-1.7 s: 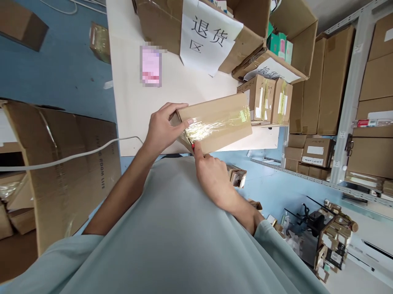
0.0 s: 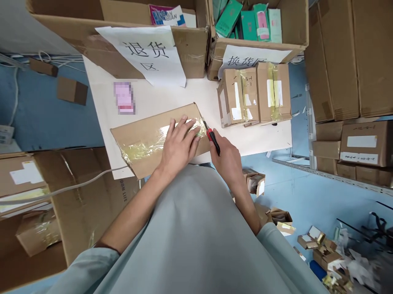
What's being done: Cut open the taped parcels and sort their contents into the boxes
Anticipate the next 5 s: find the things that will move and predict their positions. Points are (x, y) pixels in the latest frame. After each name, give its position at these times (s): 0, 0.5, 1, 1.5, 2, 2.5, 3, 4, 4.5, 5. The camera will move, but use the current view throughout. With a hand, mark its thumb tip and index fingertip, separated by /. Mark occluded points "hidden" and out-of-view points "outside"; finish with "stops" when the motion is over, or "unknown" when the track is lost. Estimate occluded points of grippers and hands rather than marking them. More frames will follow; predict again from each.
long taped cardboard parcel: (160, 140) (157, 141) (159, 140) (161, 142) (175, 135) (163, 138) (165, 141) (127, 149) (150, 140) (186, 139)
red and black utility knife: (212, 138) (207, 127) (210, 135) (216, 149) (216, 137) (216, 138) (216, 141) (204, 141) (209, 139) (228, 128)
left hand: (199, 138)/(203, 129) (201, 137)/(204, 127) (203, 138)/(207, 129) (200, 138)/(207, 129) (119, 146)/(101, 119) (115, 151)/(113, 121) (121, 147)/(119, 123) (79, 152)/(70, 137) (90, 148)/(91, 141) (150, 145)/(155, 142)
right hand: (214, 143)/(212, 130) (206, 137)/(210, 124) (217, 148)/(215, 139) (219, 158)/(221, 150) (213, 144)/(219, 131) (213, 145)/(220, 133) (213, 147)/(220, 135) (200, 134)/(202, 135) (207, 135)/(206, 132) (224, 132)/(227, 125)

